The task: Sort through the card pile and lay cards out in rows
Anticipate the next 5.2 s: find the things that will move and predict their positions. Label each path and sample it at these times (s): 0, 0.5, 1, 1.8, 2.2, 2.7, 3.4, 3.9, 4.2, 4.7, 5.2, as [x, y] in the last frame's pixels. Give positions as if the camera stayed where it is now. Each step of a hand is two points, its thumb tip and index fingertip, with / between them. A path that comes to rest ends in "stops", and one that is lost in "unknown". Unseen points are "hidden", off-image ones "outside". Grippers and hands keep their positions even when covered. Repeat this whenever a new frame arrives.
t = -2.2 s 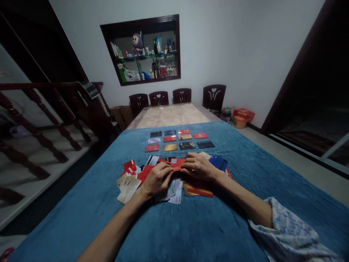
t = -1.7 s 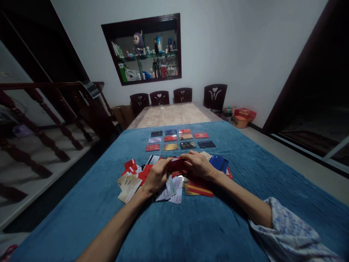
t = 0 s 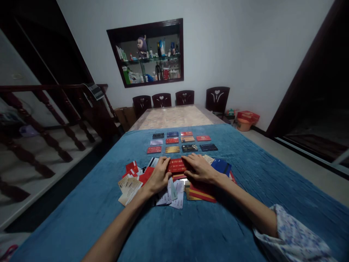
red card with lines of pale text: [177, 165] [177, 165] [176, 157] [173, 144] [173, 142] stops
left hand: [168, 172]/[174, 159] [168, 171]/[174, 162] [167, 163]/[172, 157] [166, 150]/[169, 145] [166, 146]/[169, 143] [166, 144]/[169, 142] [166, 145]/[169, 143] [167, 146]/[171, 143] [167, 147]/[171, 141] [166, 145]/[171, 139] [170, 147]/[174, 146]
right hand: [185, 172]/[181, 159] [183, 171]/[180, 160] [182, 162]/[180, 154] [179, 149]/[178, 145] [179, 145]/[178, 142] [178, 143]/[177, 140] [178, 142]/[177, 141] [176, 143]/[175, 141] [176, 143]/[175, 141] [178, 140]/[177, 137] [184, 141]/[181, 143]

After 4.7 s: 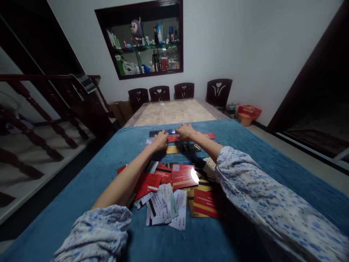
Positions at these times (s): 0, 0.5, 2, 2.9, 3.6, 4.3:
left hand: [164, 144]/[169, 138] [169, 148]/[173, 145] [147, 173]/[152, 171] [143, 187]/[152, 177] [141, 184]/[152, 182] [140, 179]/[151, 170]
right hand: [178, 139]/[176, 135] [184, 141]/[181, 142] [161, 176]/[159, 171] [155, 193]/[156, 180] [152, 184]/[156, 184] [161, 171]/[153, 168]

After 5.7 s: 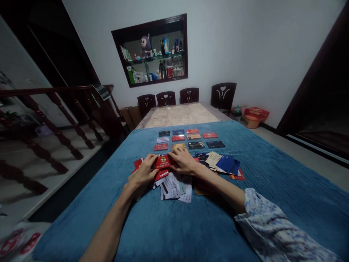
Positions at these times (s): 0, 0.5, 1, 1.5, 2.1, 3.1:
red card with gold emblem: [162, 162] [164, 162] [173, 157] [191, 150] [203, 144] [209, 134]
left hand: [156, 169]/[162, 158] [159, 169]/[163, 159] [168, 164]/[172, 156] [185, 156]/[189, 149] [197, 149]/[198, 146] [204, 137]/[204, 135]
right hand: [171, 167]/[168, 155] [172, 168]/[170, 157] [181, 163]/[180, 154] [200, 155]/[196, 148] [212, 148]/[207, 142] [217, 137]/[214, 134]

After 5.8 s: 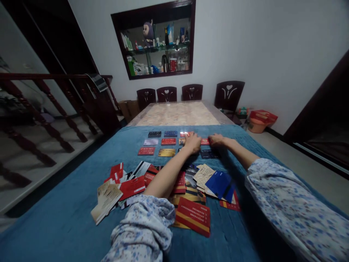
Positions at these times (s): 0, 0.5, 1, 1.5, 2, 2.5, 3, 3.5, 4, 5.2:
glossy red card with stripe and QR code: [179, 183] [179, 183] [179, 183] [179, 183] [179, 183] [175, 182] [175, 180] [176, 179] [176, 180] [176, 176]
left hand: [198, 144]/[200, 142] [178, 144]/[181, 144] [164, 149]/[170, 148] [161, 165]/[167, 166] [167, 186]/[169, 183] [169, 192]/[172, 183] [166, 186]/[172, 183] [167, 185]/[174, 183] [165, 182]/[174, 177] [162, 181]/[173, 167]

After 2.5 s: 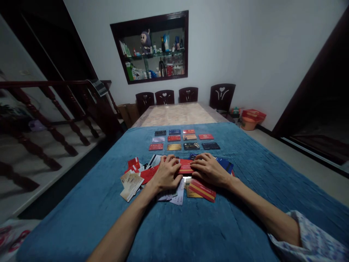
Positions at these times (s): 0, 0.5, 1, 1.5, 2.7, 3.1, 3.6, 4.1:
glossy red card with stripe and QR code: [186, 167] [186, 165] [186, 164] [187, 165] [186, 162] [187, 162] [186, 161] [183, 157]
left hand: [181, 176]/[183, 169] [179, 171]/[183, 169] [179, 171]/[184, 169] [177, 168]/[184, 164] [175, 168]/[182, 157] [177, 170]/[181, 155] [177, 169]/[181, 154] [173, 165]/[178, 153]
right hand: [192, 173]/[190, 168] [193, 170]/[191, 169] [195, 169]/[190, 168] [198, 163]/[191, 161] [196, 166]/[190, 155] [196, 165]/[190, 152] [194, 167]/[190, 153] [191, 163]/[187, 152]

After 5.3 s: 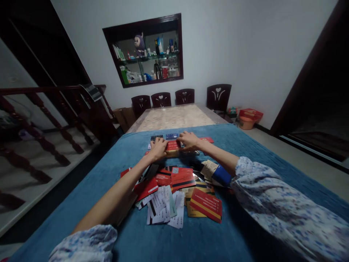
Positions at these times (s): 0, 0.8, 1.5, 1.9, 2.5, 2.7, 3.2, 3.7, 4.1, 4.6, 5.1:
left hand: [164, 152]/[169, 145] [165, 148]/[168, 145] [165, 148]/[168, 146] [165, 149]/[168, 146] [165, 149]/[168, 144] [163, 147]/[167, 143] [162, 150]/[166, 145] [157, 160]/[162, 158] [145, 172]/[150, 173] [144, 183]/[147, 187] [146, 183]/[150, 187]
right hand: [180, 150]/[179, 144] [178, 145]/[177, 142] [178, 145]/[176, 143] [176, 145]/[175, 143] [178, 145]/[176, 142] [181, 141]/[177, 138] [180, 143]/[178, 145] [170, 157]/[169, 159] [160, 173]/[160, 173] [152, 196]/[148, 184] [156, 191]/[154, 187]

